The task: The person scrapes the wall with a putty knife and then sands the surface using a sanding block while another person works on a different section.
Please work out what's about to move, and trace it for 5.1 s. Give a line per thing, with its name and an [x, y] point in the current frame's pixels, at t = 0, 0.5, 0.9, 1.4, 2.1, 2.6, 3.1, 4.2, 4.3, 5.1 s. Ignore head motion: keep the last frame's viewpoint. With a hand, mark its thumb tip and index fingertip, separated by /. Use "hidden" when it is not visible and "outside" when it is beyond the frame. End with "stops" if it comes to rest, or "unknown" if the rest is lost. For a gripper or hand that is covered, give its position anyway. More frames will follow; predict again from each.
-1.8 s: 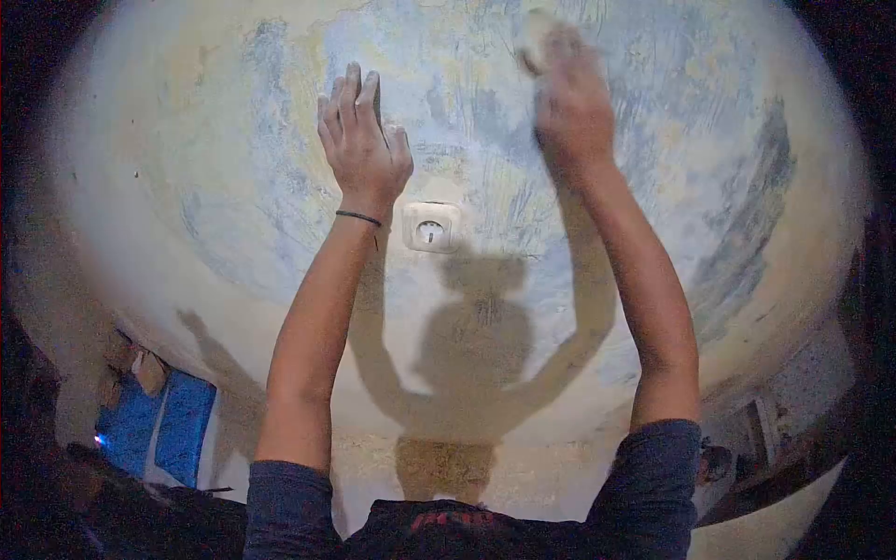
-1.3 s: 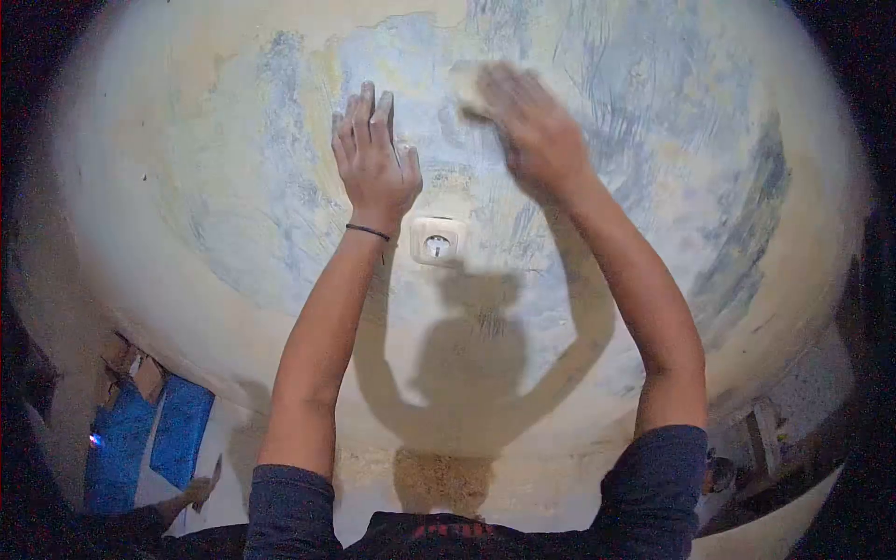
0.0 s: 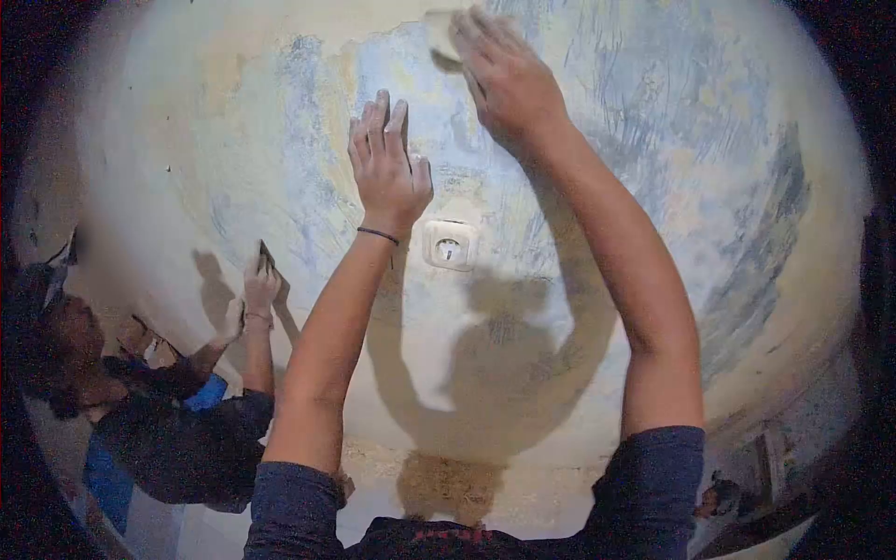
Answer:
pale yellow sanding pad: [455, 32] [453, 32] [467, 165] [473, 73] [400, 53] [404, 188] [350, 79] [416, 141] [351, 153] [502, 180]
left hand: [413, 156]/[401, 102] [413, 162]/[401, 107] [409, 162]/[401, 108] [405, 165]/[392, 120] [394, 195]/[364, 146] [356, 226]/[373, 200] [367, 128]/[363, 81] [392, 166]/[404, 120] [355, 187]/[352, 146] [513, 219]/[500, 181]
right hand: [492, 52]/[484, 13] [484, 61]/[460, 24] [498, 180]/[471, 145] [492, 115]/[478, 76] [416, 100]/[389, 66] [420, 196]/[409, 192] [525, 174]/[533, 123] [524, 215]/[534, 165] [523, 239]/[535, 192] [533, 518]/[539, 506]

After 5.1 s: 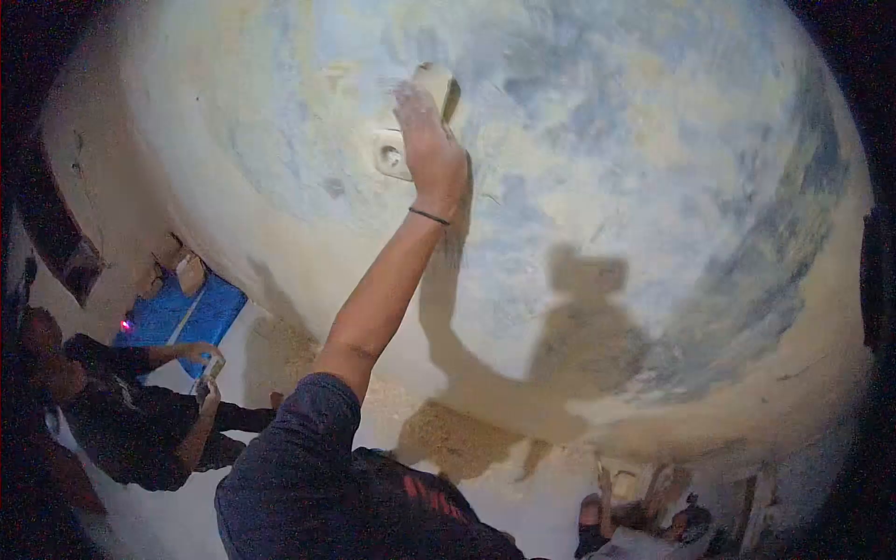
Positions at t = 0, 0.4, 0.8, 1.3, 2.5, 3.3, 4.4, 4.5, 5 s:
pale yellow sanding pad: [431, 87] [480, 130] [489, 100] [613, 146] [610, 246] [673, 294] [707, 234] [702, 268] [669, 318]
left hand: [447, 127]/[427, 87] [501, 178]/[482, 134] [511, 143]/[490, 99] [585, 160]/[585, 115] [583, 245]/[608, 214] [648, 288]/[679, 265] [680, 264]/[709, 241] [673, 283]/[701, 259] [648, 326]/[663, 298]
right hand: [483, 482]/[494, 472] [508, 491]/[519, 481] [647, 263]/[672, 230] [650, 199]/[679, 156] [670, 234]/[704, 198] [560, 377]/[583, 355] [721, 307]/[751, 289] [737, 297]/[767, 281] [735, 285]/[765, 265]

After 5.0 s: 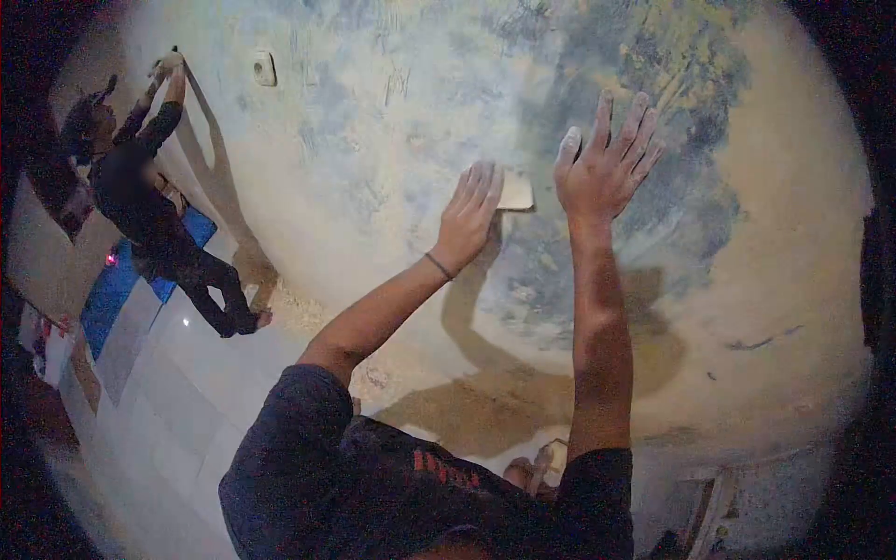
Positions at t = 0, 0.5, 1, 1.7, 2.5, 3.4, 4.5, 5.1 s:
pale yellow sanding pad: [510, 189] [469, 211] [383, 140] [484, 196] outside [531, 103] outside outside
left hand: [483, 198]/[489, 158] [457, 222]/[451, 192] [420, 164]/[392, 142] [470, 210]/[462, 178] outside [501, 98]/[536, 70] outside outside
right hand: [576, 129]/[606, 88] [576, 128]/[605, 90] [574, 125]/[602, 89] [578, 128]/[606, 91] [578, 131]/[606, 91] [560, 181]/[591, 157] outside outside

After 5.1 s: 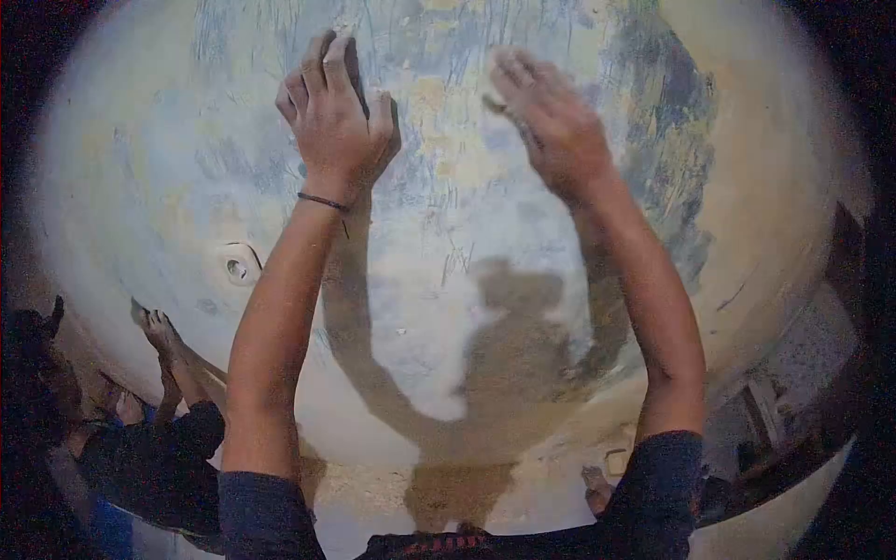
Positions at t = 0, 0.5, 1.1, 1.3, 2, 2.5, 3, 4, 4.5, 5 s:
pale yellow sanding pad: [507, 81] [478, 53] [440, 20] outside [439, 23] [401, 69] outside [430, 31] outside [394, 69]
left hand: [382, 87]/[354, 33] [363, 93]/[344, 35] [328, 99]/[299, 40] [325, 101]/[287, 43] [316, 103]/[282, 47] [320, 101]/[286, 45] [314, 101]/[285, 43] [317, 102]/[288, 47] stops
right hand: [534, 97]/[507, 57] [512, 14]/outside [471, 44]/[440, 12] [476, 4]/outside outside [437, 82]/[416, 48] [446, 21]/outside [450, 71]/[434, 29] [452, 52]/[458, 7] [424, 91]/[403, 51]

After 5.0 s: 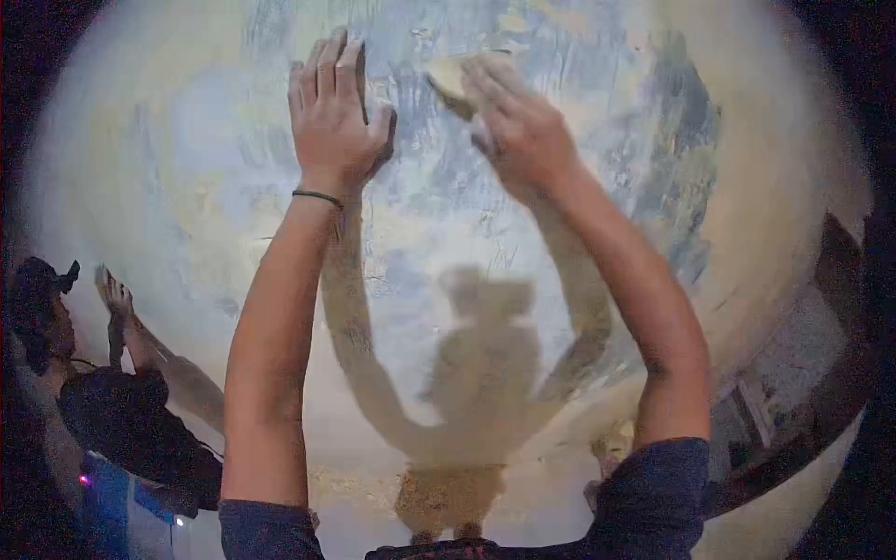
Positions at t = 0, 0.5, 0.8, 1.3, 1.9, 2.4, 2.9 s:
pale yellow sanding pad: [462, 77] [541, 24] [559, 24] [477, 78] [570, 29] [440, 104] [481, 23]
left hand: [379, 98]/[362, 39] [400, 95]/[392, 20] [389, 93]/[393, 16] [393, 96]/[397, 18] [389, 92]/[387, 21] [383, 88]/[369, 18] [374, 93]/[352, 25]
right hand: [487, 103]/[475, 62] [503, 79]/[511, 34] [540, 64]/[536, 26] [495, 119]/[495, 79] [535, 74]/[536, 33] [494, 99]/[480, 63] [471, 64]/[467, 22]

